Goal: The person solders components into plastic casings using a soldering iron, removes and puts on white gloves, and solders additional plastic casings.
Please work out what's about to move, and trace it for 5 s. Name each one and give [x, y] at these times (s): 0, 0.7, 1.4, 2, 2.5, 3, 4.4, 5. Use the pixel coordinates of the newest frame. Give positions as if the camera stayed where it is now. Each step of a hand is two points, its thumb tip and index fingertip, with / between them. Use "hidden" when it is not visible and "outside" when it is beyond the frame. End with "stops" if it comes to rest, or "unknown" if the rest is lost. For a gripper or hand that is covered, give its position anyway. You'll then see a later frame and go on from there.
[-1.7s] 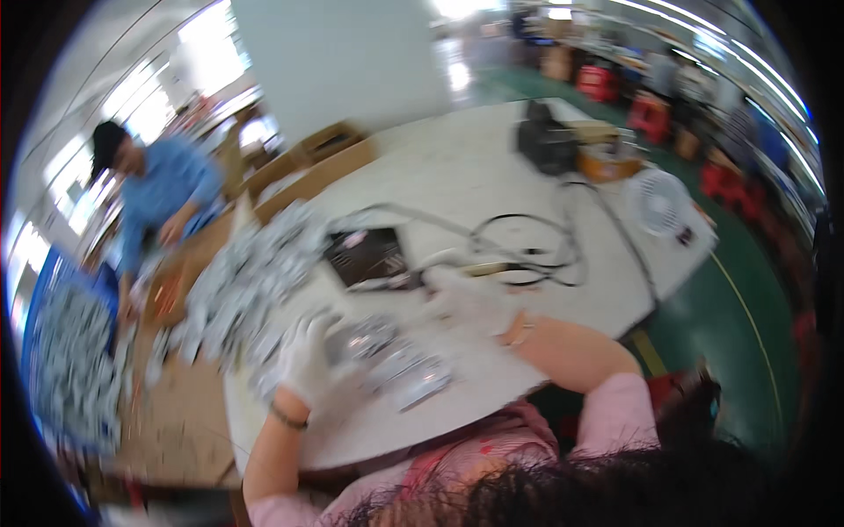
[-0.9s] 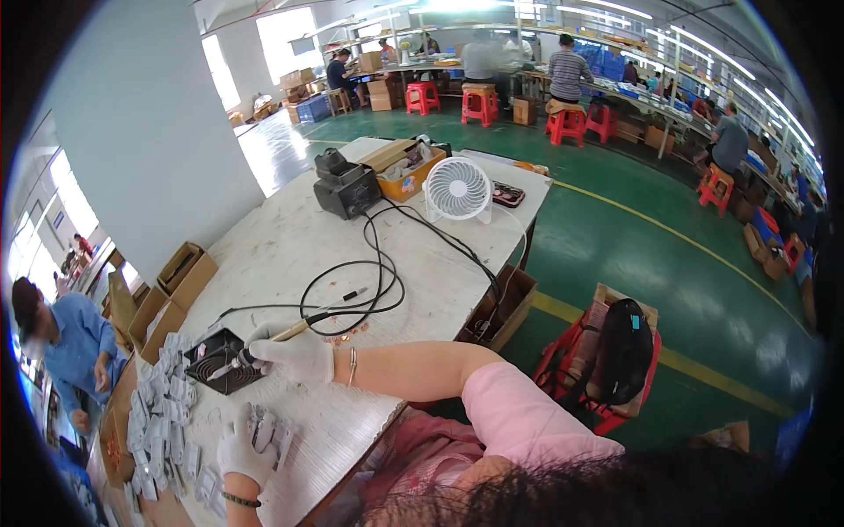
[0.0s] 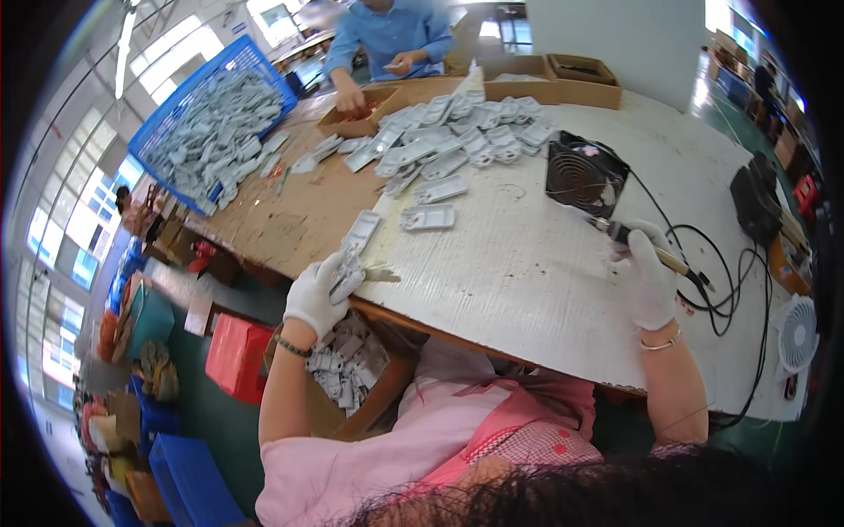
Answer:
soldering iron: [644, 246] [626, 253] [624, 241] [637, 245] stops
grey plastic casing: [429, 217] [429, 217] [522, 212] [530, 217] [532, 229] [550, 240] [550, 234] [548, 230]
left hand: [342, 297]/[339, 256] [323, 302]/[312, 273] [501, 227]/[503, 215] [541, 263]/[532, 230] [538, 260]/[534, 238] [536, 256]/[539, 239] [532, 241]/[534, 236] [527, 233]/[531, 225]
right hand: [636, 235]/[625, 228] [620, 245]/[608, 241] [621, 230]/[610, 229] [626, 235]/[616, 230] [628, 237]/[619, 232] [629, 239]/[621, 234] [618, 245]/[612, 242] [627, 241]/[618, 237]

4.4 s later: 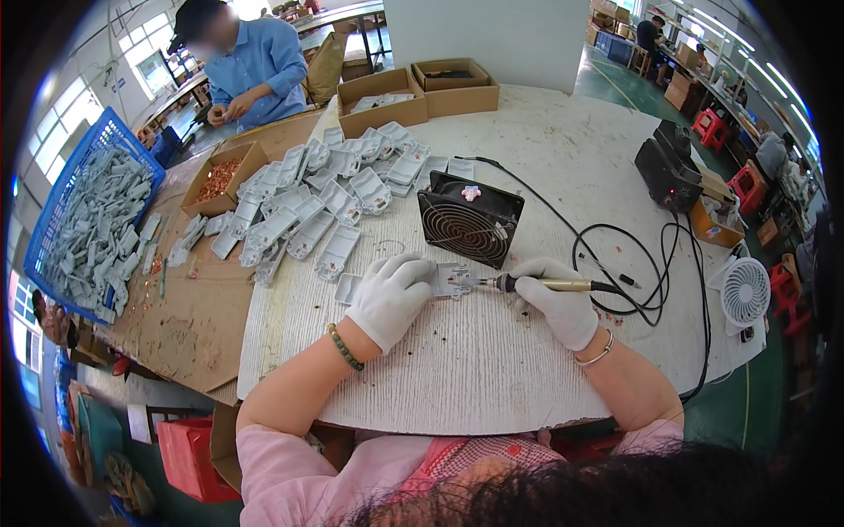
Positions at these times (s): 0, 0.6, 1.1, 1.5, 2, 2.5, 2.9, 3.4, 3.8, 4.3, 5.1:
grey plastic casing: [443, 281] [439, 280] [453, 322] stops
grey plastic casing: [350, 289] [350, 289] [372, 295] [373, 285] [438, 282] [437, 283] [435, 285] [434, 288] [433, 290] [432, 345] [432, 345]
grey plastic casing: [336, 252] [336, 252] [336, 252] [336, 252] [336, 252] [336, 252] [336, 252] [336, 252] [336, 252] [364, 257] [420, 269]
left hand: [424, 300]/[425, 295] [416, 294]/[419, 284] [353, 273]/[357, 269] [357, 270]/[356, 266] [409, 269]/[411, 264] stops
right hand: [522, 283]/[514, 279] [532, 274]/[521, 269] [533, 271]/[522, 267] [534, 271]/[523, 266] [522, 282]/[513, 276] [517, 287]/[509, 279] [518, 288]/[509, 280] [516, 292]/[508, 283] [533, 270]/[520, 263] [538, 268]/[524, 262] [531, 274]/[519, 267]

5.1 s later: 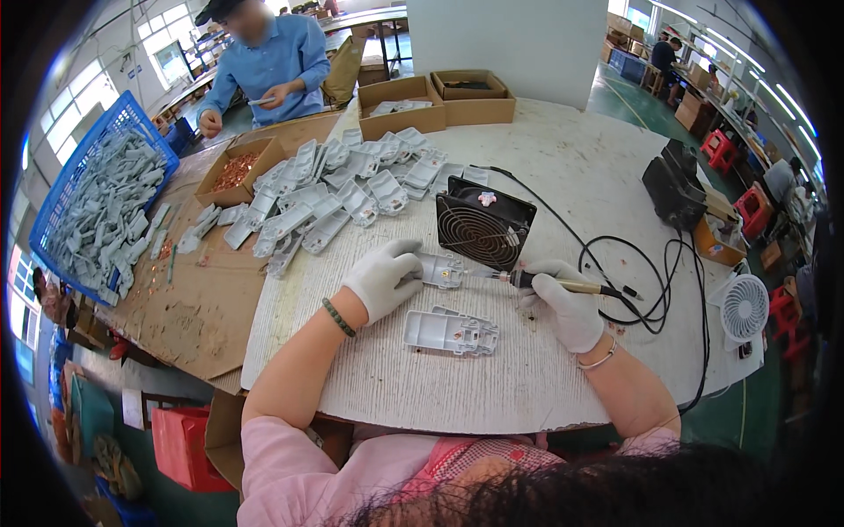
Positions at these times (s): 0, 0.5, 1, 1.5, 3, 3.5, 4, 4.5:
grey plastic casing: [433, 270] [447, 279] [446, 280] [446, 280] [454, 302] stops
grey plastic casing: [326, 231] [326, 231] [326, 231] [326, 231] [377, 276] [424, 279] [447, 290] hidden
left hand: [417, 286]/[415, 275] [431, 299]/[424, 288] [431, 300]/[425, 289] [430, 299]/[424, 288] [363, 261]/[370, 253] [403, 266]/[405, 262] [422, 275]/[420, 274] unknown
right hand: [539, 280]/[528, 273] [532, 285]/[525, 279] [531, 285]/[525, 279] [528, 291]/[522, 286] [549, 272]/[535, 270] [542, 278]/[530, 275] [530, 291]/[520, 285] [528, 293]/[519, 287]

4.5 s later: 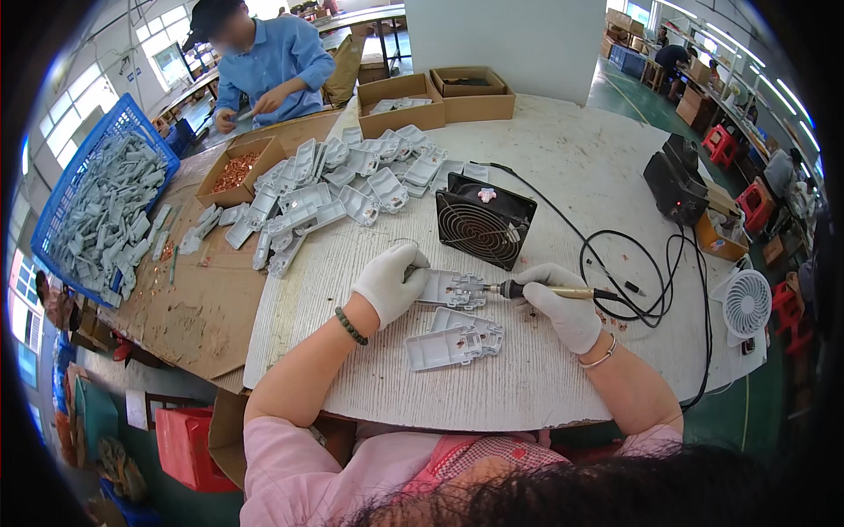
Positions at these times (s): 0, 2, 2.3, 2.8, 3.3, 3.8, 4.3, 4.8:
grey plastic casing: [309, 202] [339, 228] [345, 223] [453, 277] stops
right hand: [529, 290]/[520, 283] [544, 276]/[531, 274] [545, 273]/[531, 270] [543, 273]/[531, 269] [533, 279]/[524, 276] [531, 280]/[522, 277] [529, 284]/[520, 280] [543, 272]/[530, 270]

